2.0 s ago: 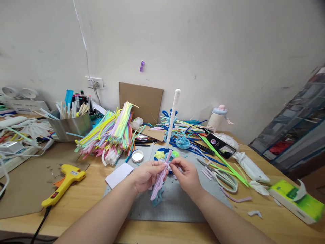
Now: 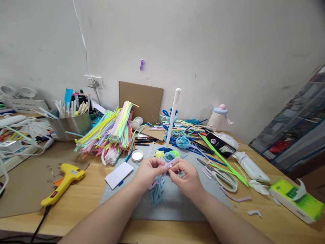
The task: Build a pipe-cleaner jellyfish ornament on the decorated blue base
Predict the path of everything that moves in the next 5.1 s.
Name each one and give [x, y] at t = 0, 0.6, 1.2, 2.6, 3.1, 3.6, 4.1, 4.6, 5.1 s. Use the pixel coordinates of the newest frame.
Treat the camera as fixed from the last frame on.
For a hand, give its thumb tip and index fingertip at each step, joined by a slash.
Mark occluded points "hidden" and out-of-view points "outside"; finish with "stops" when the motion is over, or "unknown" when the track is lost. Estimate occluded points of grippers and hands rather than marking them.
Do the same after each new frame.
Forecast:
lilac pipe-cleaner bundle: [159, 178] [158, 176] [160, 179] [156, 160] [160, 158] [161, 157] [165, 156] [167, 153] [167, 153]
left hand: [171, 168]/[166, 168] [167, 165]/[168, 166] [170, 171]/[169, 174] [167, 162]/[166, 160] [168, 163]/[165, 166] [170, 165]/[168, 165] [168, 168]/[169, 166] [172, 165]/[168, 168] [169, 166]/[167, 170]
right hand: [170, 170]/[172, 175] [172, 164]/[169, 168] [167, 170]/[168, 170] [168, 164]/[169, 163] [166, 166]/[167, 169] [168, 166]/[169, 168] [166, 166]/[167, 168] [168, 166]/[169, 166] [167, 166]/[166, 165]

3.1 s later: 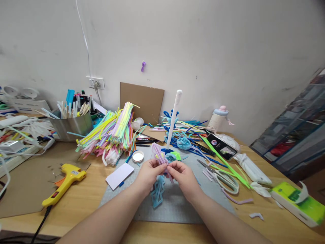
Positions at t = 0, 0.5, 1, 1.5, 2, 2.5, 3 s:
lilac pipe-cleaner bundle: [161, 159] [162, 158] [166, 157] [168, 154] [168, 154] [170, 156] [165, 152]
left hand: [170, 164]/[166, 168] [171, 166]/[169, 166] [169, 169]/[170, 168] [173, 166]/[169, 169] [170, 167]/[168, 171] [171, 169]/[169, 174] [169, 163]/[165, 169]

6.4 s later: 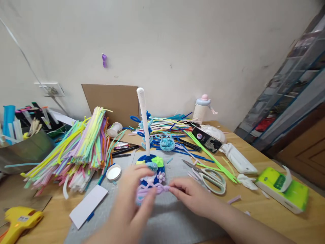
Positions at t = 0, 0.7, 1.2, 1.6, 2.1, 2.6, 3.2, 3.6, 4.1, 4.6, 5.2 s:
lilac pipe-cleaner bundle: [152, 191] [151, 208] [151, 208] [159, 203] [161, 210] [167, 203] [172, 217] [149, 178] [145, 180] [144, 180] [142, 184]
white-handled scissors: [207, 176] [205, 175] [220, 163] [204, 208] [201, 210] [204, 208] [206, 177] [208, 182] stops
right hand: [170, 189]/[171, 198] [210, 180]/[207, 175] [221, 167]/[211, 165] [203, 223]/[198, 209] [191, 220]/[198, 216] [189, 209]/[198, 216] [201, 177]/[199, 172] [152, 174]/[155, 176] [150, 177]/[150, 174] [152, 178]/[151, 178] [148, 181]/[149, 183]

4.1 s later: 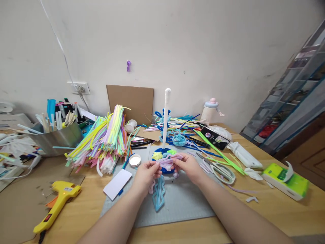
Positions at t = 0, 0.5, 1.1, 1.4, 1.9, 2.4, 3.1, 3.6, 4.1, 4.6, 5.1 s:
lilac pipe-cleaner bundle: [167, 162] [165, 163] [165, 165] [166, 162] [170, 161] [163, 164] [161, 166] [161, 167] [160, 165] stops
left hand: [163, 162]/[159, 165] [161, 161]/[156, 161] [163, 162]/[160, 162] [159, 160]/[157, 163] [160, 164]/[159, 166] [160, 161]/[159, 162] [164, 165]/[163, 165] [166, 168]/[164, 167] [163, 165]/[163, 165] stops
right hand: [172, 159]/[170, 158] [172, 161]/[171, 162] [170, 162]/[170, 166] [173, 162]/[170, 157] [180, 156]/[178, 156] [168, 162]/[168, 165] [167, 166]/[165, 169] [166, 168]/[168, 171] [168, 164]/[167, 166] [169, 163]/[168, 165] [170, 160]/[170, 165]

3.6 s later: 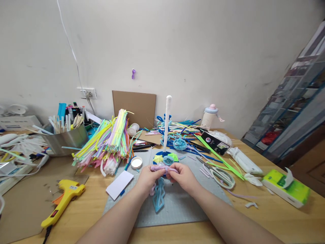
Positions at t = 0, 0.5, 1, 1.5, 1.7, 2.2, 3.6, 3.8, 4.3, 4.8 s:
lilac pipe-cleaner bundle: [162, 169] [161, 167] [162, 166] [163, 166] [162, 165] [162, 165] [166, 156] [168, 159] [168, 160] [161, 165]
left hand: [167, 170]/[165, 169] [164, 167]/[164, 167] [164, 166]/[164, 165] [164, 165]/[163, 165] [162, 164]/[162, 164] [164, 165]/[163, 164] [164, 167]/[163, 167] [165, 169]/[165, 168] [162, 164]/[164, 167] [165, 168]/[164, 168]
right hand: [167, 170]/[168, 173] [168, 166]/[168, 168] [170, 165]/[169, 167] [171, 163]/[170, 167] [171, 162]/[171, 166] [170, 164]/[170, 168] [185, 153]/[179, 155] [169, 167]/[167, 164] [165, 172]/[169, 173] [162, 178]/[166, 180]

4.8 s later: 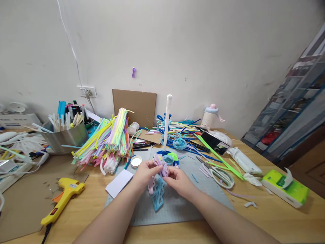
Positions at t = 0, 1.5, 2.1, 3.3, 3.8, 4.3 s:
lilac pipe-cleaner bundle: [161, 165] [159, 165] [160, 166] [158, 161] [167, 158] [170, 163]
left hand: [164, 167]/[164, 167] [162, 164]/[161, 163] [162, 163]/[161, 163] [168, 169]/[165, 172] [172, 173]/[170, 171] [171, 175]/[167, 175]
right hand: [162, 178]/[165, 179] [165, 173]/[166, 180] [166, 176]/[171, 181] [167, 169]/[168, 174] [170, 166]/[171, 170] [167, 171]/[168, 173]

